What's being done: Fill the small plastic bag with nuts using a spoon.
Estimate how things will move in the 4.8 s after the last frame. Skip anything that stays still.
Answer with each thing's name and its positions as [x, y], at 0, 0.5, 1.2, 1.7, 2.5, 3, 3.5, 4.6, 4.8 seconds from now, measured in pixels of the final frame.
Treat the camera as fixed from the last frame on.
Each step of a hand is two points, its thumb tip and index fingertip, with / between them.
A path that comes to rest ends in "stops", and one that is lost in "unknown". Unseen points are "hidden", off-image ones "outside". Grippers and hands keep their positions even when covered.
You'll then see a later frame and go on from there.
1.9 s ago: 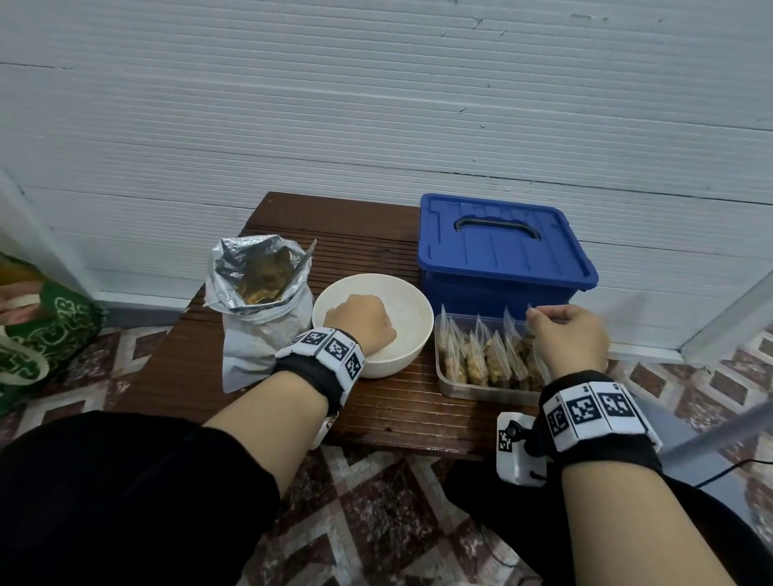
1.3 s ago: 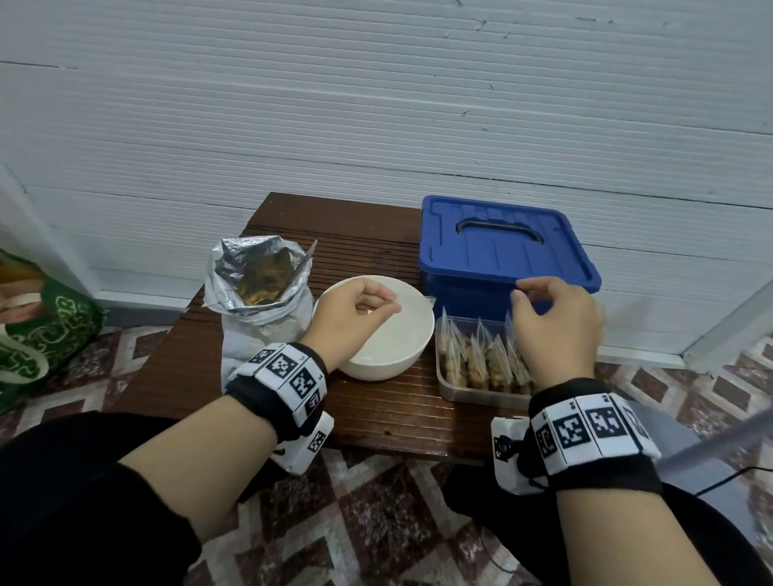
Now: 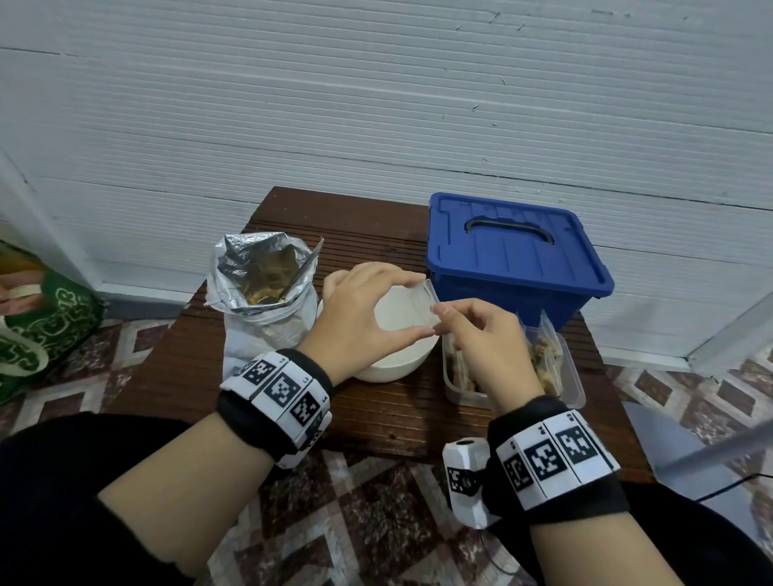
small clear plastic bag: [412, 306] [410, 303] [297, 168] [222, 207] [217, 221] [191, 209] [221, 248] [206, 225] [197, 231]
metal spoon: [309, 259] [309, 259] [309, 259] [304, 260] [293, 265] [323, 250] [323, 215] [292, 142] [315, 187]
left hand: [436, 333]/[428, 283] [433, 323]/[425, 289] [330, 173]/[305, 134] [246, 216]/[241, 207] [247, 225]/[246, 220] [227, 224]/[218, 205] [252, 272]/[246, 232] [235, 224]/[227, 220] [220, 221]/[219, 215]
right hand: [441, 304]/[431, 318] [442, 300]/[435, 301] [409, 289]/[399, 289] [305, 248]/[308, 254] [302, 242]/[294, 254] [365, 205]/[354, 217] [384, 160]/[366, 171] [357, 96]/[336, 101] [366, 132]/[348, 145]

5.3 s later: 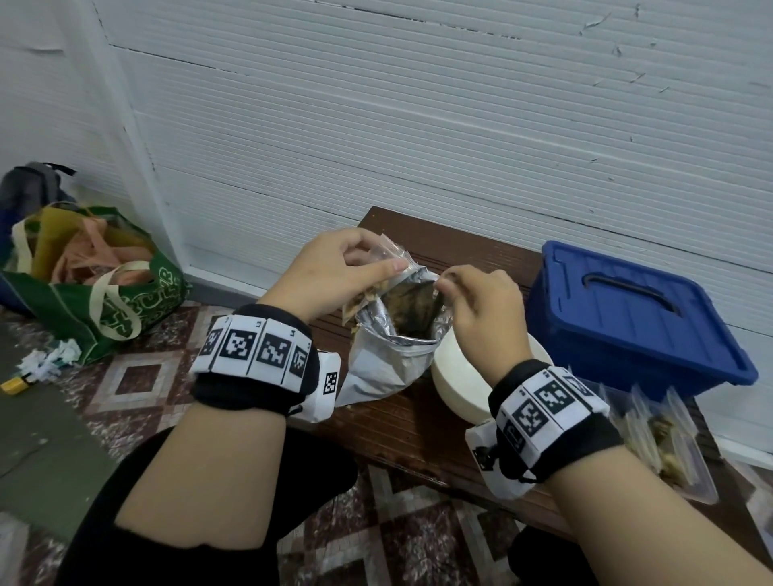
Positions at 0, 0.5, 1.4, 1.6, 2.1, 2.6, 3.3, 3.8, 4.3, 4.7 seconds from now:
small clear plastic bag: [373, 273] [374, 266] [392, 276] [390, 277] [372, 263] [369, 271] [371, 278] [366, 258] [382, 271] [388, 278]
metal spoon: [435, 304] [456, 293] [473, 243] [462, 240] [493, 201] [451, 274] [440, 304] [478, 276] [482, 245] [468, 242]
left hand: [410, 266]/[397, 259] [406, 259]/[394, 253] [422, 298]/[411, 261] [427, 292]/[414, 262] [402, 257]/[385, 249] [400, 259]/[382, 251] [404, 263]/[388, 259] [395, 265]/[381, 253] [414, 289]/[403, 266] [421, 297]/[409, 263]
right hand: [443, 281]/[436, 293] [500, 255]/[484, 264] [533, 200]/[511, 213] [515, 197]/[493, 207] [560, 167]/[543, 171] [489, 234]/[475, 244] [471, 269]/[457, 280] [543, 241]/[522, 251] [547, 200]/[526, 209] [521, 195]/[500, 206]

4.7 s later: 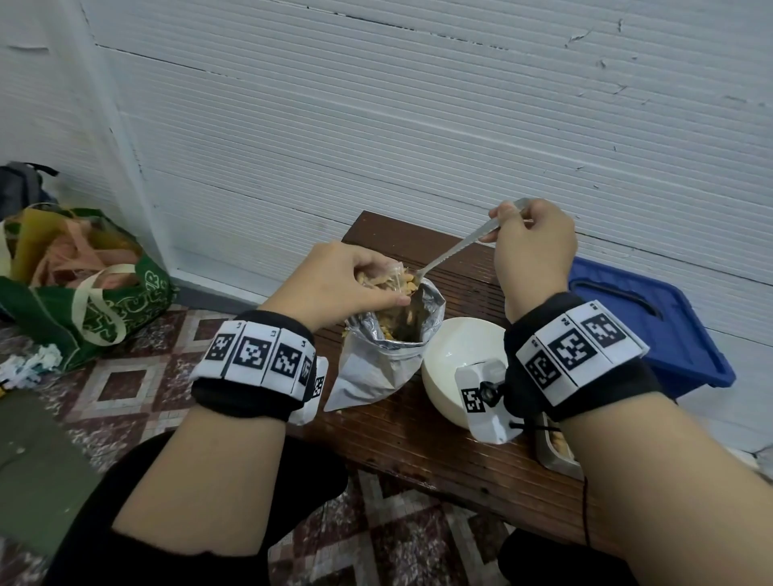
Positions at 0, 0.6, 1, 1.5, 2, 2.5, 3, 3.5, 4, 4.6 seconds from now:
small clear plastic bag: [379, 283] [381, 257] [382, 250] [419, 265] [526, 315] [580, 365] [560, 362] [681, 386] [630, 393] [616, 402]
metal spoon: [459, 248] [472, 207] [471, 259] [434, 302] stops
left hand: [412, 302]/[401, 268] [413, 267]/[390, 248] [402, 242]/[385, 228] [441, 244]/[435, 224] [549, 303]/[553, 277] [575, 395]/[572, 329] [571, 396]/[558, 364] [559, 385]/[552, 365] [540, 380]/[537, 365] [520, 369]/[516, 355]
right hand: [510, 202]/[490, 212] [527, 169]/[510, 177] [530, 222]/[517, 235] [450, 276]/[448, 292] [576, 282]/[557, 312] [603, 338]/[591, 358] [556, 360]/[570, 360] [701, 370]/[710, 393] [650, 379]/[648, 396] [629, 383]/[639, 390]

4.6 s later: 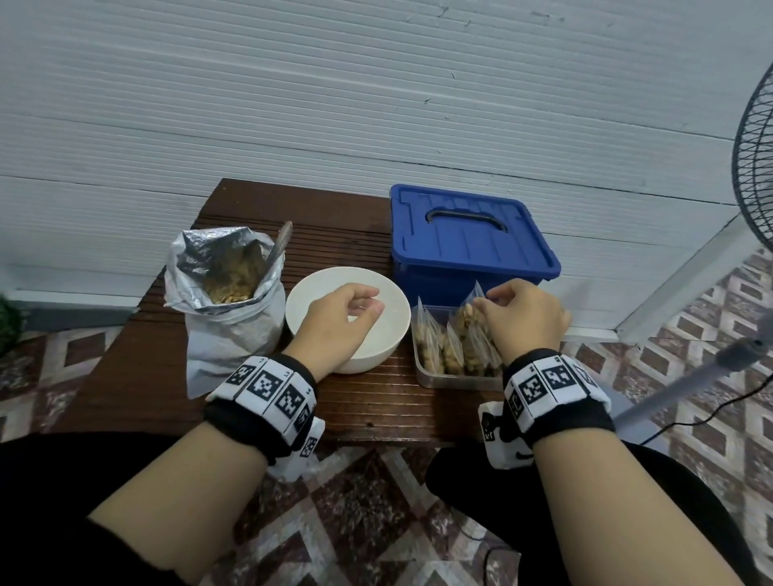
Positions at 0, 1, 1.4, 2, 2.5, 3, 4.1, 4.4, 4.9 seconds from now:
small clear plastic bag: hidden hidden hidden [383, 283] [394, 295] [387, 273] [398, 293] [396, 308] [388, 295]
left hand: [379, 304]/[378, 292] [359, 353]/[364, 338] [356, 342]/[361, 354] [384, 307]/[378, 309] [384, 293]/[377, 272] [380, 279]/[371, 261] [415, 340]/[407, 241] [412, 350]/[419, 279] [417, 321]/[405, 285]
right hand: [478, 292]/[488, 296] [414, 277]/[422, 269] [410, 284]/[416, 274] [390, 286]/[395, 290] [412, 279]/[405, 293] [404, 289]/[424, 263] [421, 290]/[429, 254] [410, 291]/[420, 255] [408, 286]/[418, 256]

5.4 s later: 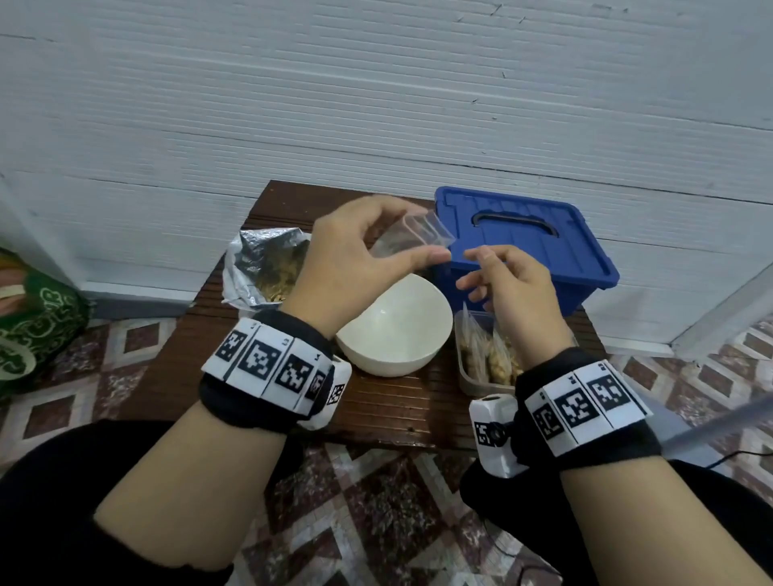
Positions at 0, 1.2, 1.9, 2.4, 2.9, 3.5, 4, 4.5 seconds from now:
small clear plastic bag: [412, 234] [223, 238] [212, 238] [252, 250] [243, 223] [223, 226] [224, 236] [201, 224]
metal spoon: hidden [308, 258] [354, 238] [344, 215] [304, 169] [305, 240] [313, 263] [333, 252]
left hand: [446, 258]/[426, 220] [275, 256]/[251, 231] [258, 261]/[242, 234] [290, 274]/[278, 232] [290, 228]/[273, 223] [250, 213]/[252, 219] [251, 211]/[252, 219] [241, 217]/[230, 217]
right hand: [484, 249]/[466, 257] [322, 235]/[309, 254] [417, 191]/[390, 212] [392, 166]/[366, 192] [339, 110]/[316, 128] [320, 185]/[307, 202] [317, 230]/[307, 252] [384, 198]/[363, 217]

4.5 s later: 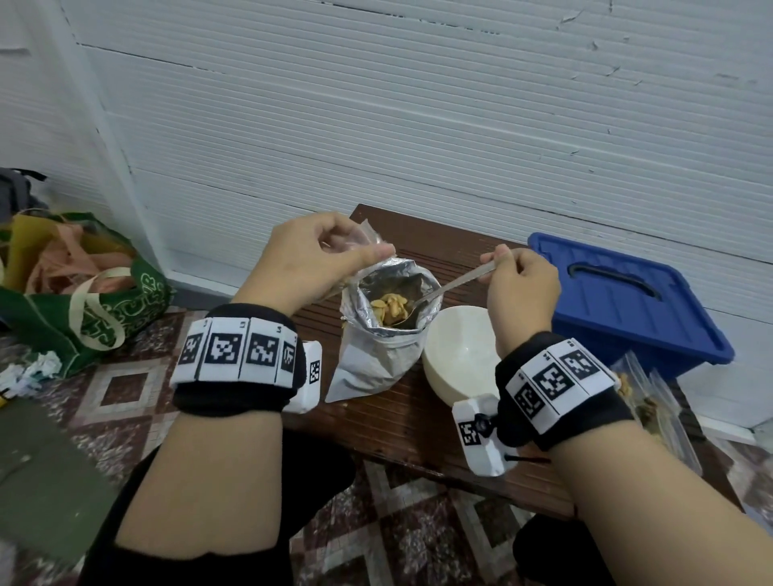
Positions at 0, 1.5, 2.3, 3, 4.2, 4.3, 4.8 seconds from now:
small clear plastic bag: [354, 251] [387, 272] [363, 277] [360, 277] [390, 274] [390, 270] [371, 248]
metal spoon: [444, 288] [447, 230] [431, 281] [443, 290] [457, 241] [456, 233] [493, 210]
left hand: [397, 251]/[372, 247] [422, 306]/[408, 259] [405, 279]/[381, 247] [399, 276]/[375, 244] [419, 301]/[401, 261] [420, 295]/[400, 258] [403, 260]/[381, 233]
right hand: [508, 246]/[483, 260] [499, 178]/[473, 198] [447, 242]/[433, 254] [497, 252]/[472, 264] [517, 187]/[490, 204] [515, 179]/[488, 195] [579, 165]/[548, 172]

